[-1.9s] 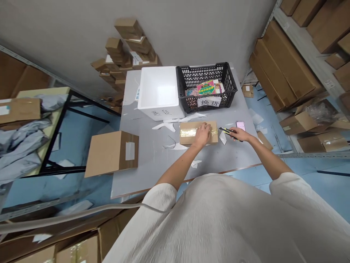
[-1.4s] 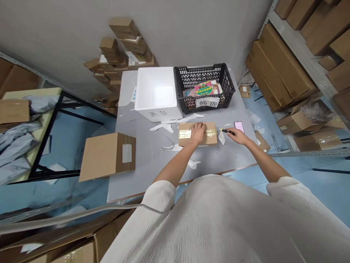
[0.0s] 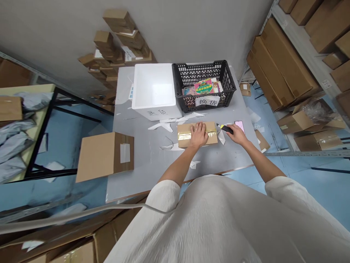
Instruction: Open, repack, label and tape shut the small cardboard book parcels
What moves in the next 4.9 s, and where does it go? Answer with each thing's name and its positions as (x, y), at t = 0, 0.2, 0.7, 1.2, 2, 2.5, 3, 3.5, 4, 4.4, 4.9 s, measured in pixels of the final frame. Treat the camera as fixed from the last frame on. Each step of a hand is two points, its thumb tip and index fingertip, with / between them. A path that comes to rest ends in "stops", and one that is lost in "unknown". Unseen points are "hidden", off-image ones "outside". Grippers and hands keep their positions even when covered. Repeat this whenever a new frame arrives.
black and yellow utility knife: (226, 129) (223, 125) (206, 124) (210, 133) (206, 120) (214, 124) (219, 132) (220, 128) (220, 129) (217, 128) (219, 134)
left hand: (206, 133)/(206, 123) (205, 133)/(204, 125) (195, 146)/(194, 136) (188, 138)/(190, 134) (211, 146)/(203, 132) (198, 146)/(201, 130) (190, 148)/(199, 134) (205, 143)/(206, 132) stops
right hand: (226, 132)/(225, 126) (223, 129)/(222, 124) (205, 128)/(204, 124) (210, 136)/(209, 131) (205, 124)/(205, 121) (212, 126)/(213, 124) (217, 133)/(216, 133) (219, 131)/(221, 130) (221, 130)/(221, 131) (219, 127)/(216, 127) (220, 133)/(219, 134)

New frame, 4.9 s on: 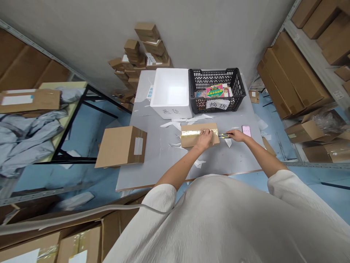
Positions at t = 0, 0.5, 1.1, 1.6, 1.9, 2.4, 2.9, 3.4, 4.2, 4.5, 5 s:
black and yellow utility knife: (226, 136) (228, 133) (226, 135) (225, 134) (230, 129) (229, 131) (230, 140) (231, 153) stops
left hand: (212, 144)/(213, 134) (209, 133)/(209, 124) (209, 135)/(210, 122) (209, 132)/(209, 125) (209, 132)/(209, 125) (208, 136)/(208, 129) (194, 144)/(195, 133) (193, 133)/(194, 125) (195, 144)/(196, 135) (191, 140)/(186, 129) (191, 142)/(182, 130)
right hand: (227, 135)/(226, 137) (228, 132)/(228, 133) (226, 138)/(223, 133) (226, 137)/(224, 132) (231, 132)/(230, 127) (228, 133)/(229, 130) (228, 141)/(229, 140) (229, 151)/(231, 151) (225, 135)/(225, 133) (218, 133)/(218, 126) (219, 133)/(221, 125)

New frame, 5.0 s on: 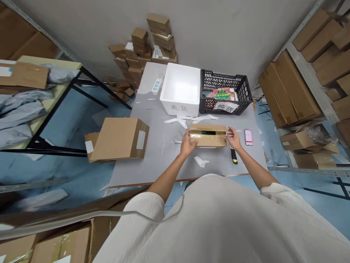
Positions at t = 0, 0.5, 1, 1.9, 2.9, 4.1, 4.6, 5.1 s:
translucent white wrapping sleeve: hidden hidden hidden hidden (196, 140) hidden hidden (217, 142)
left hand: (196, 141)/(189, 128) (196, 143)/(194, 135) (196, 143)/(194, 136) (195, 155)/(203, 144) (194, 154)/(192, 136) (196, 157)/(193, 138) (196, 155)/(194, 139) (195, 154)/(193, 149)
right hand: (225, 134)/(227, 127) (221, 125)/(221, 121) (219, 128)/(219, 125) (213, 135)/(219, 123) (235, 134)/(234, 127) (200, 144)/(195, 144) (202, 143)/(200, 146) (219, 137)/(217, 139)

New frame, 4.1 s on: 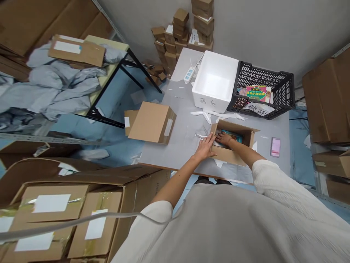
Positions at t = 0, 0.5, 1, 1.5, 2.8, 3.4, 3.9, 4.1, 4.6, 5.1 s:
small taped cardboard box: (232, 142) (233, 142) (230, 143) (228, 133) (213, 118) stops
colorful turquoise book: (232, 137) (233, 138) (243, 147) (255, 144) (251, 162) (233, 154) (232, 153) (231, 153) (231, 153) (227, 153)
translucent white wrapping sleeve: hidden hidden (240, 146) (247, 137) (247, 151) (230, 153) (231, 152) (230, 152) (234, 147) (232, 153)
left hand: (215, 154)/(216, 136) (215, 153)/(217, 136) (215, 152)/(214, 146) (213, 142)/(210, 141) (227, 159)/(231, 158) (220, 161)/(222, 158) (221, 160)/(222, 158) (221, 161)/(222, 158) (225, 163)/(229, 156) (225, 163)/(230, 154)
right hand: (220, 142)/(215, 140) (222, 142)/(219, 143) (244, 141)/(241, 142) (263, 135)/(256, 132) (255, 153)/(255, 154) (238, 159)/(238, 159) (242, 155)/(239, 152) (238, 156)/(236, 151) (244, 155)/(242, 146) (242, 155)/(238, 153)

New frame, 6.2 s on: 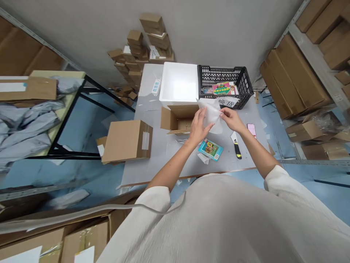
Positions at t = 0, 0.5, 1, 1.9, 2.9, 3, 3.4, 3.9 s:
colorful turquoise book: (211, 150) (211, 150) (211, 150) (211, 149) (219, 146) (219, 146) (214, 147) (206, 149)
translucent white wrapping sleeve: (211, 115) (185, 109) (189, 117) (189, 122) stops
left hand: (213, 123)/(208, 109) (179, 113)/(181, 113) (181, 123)/(185, 116) (208, 154)/(211, 151) (218, 159)/(218, 152) (218, 159)/(218, 152) (211, 146)/(213, 150) (201, 151)/(200, 150)
right hand: (217, 114)/(217, 115) (200, 117)/(198, 115) (206, 121)/(204, 119) (221, 145)/(217, 144) (226, 151)/(225, 150) (226, 151)/(225, 150) (217, 147)/(216, 150) (215, 152)/(213, 152)

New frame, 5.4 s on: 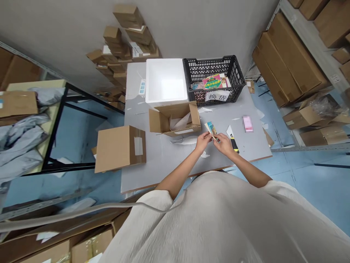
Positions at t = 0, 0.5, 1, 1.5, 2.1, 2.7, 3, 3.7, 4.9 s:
colorful turquoise book: (212, 131) (214, 137) (216, 139) (217, 136) (216, 130) (217, 116) (217, 98) (206, 83) (205, 83)
left hand: (213, 133)/(212, 134) (211, 135)/(211, 136) (209, 136)/(208, 135) (221, 145)/(218, 135) (212, 140)/(211, 132) (215, 130)/(212, 128) (213, 114)/(209, 113) (199, 96)/(194, 94) (157, 131)/(158, 127)
right hand: (213, 140)/(211, 136) (215, 138)/(214, 134) (222, 136)/(225, 136) (218, 136)/(220, 135) (226, 137)/(226, 135) (226, 124)/(228, 124) (225, 109)/(226, 109) (210, 96)/(211, 94) (205, 122)/(205, 120)

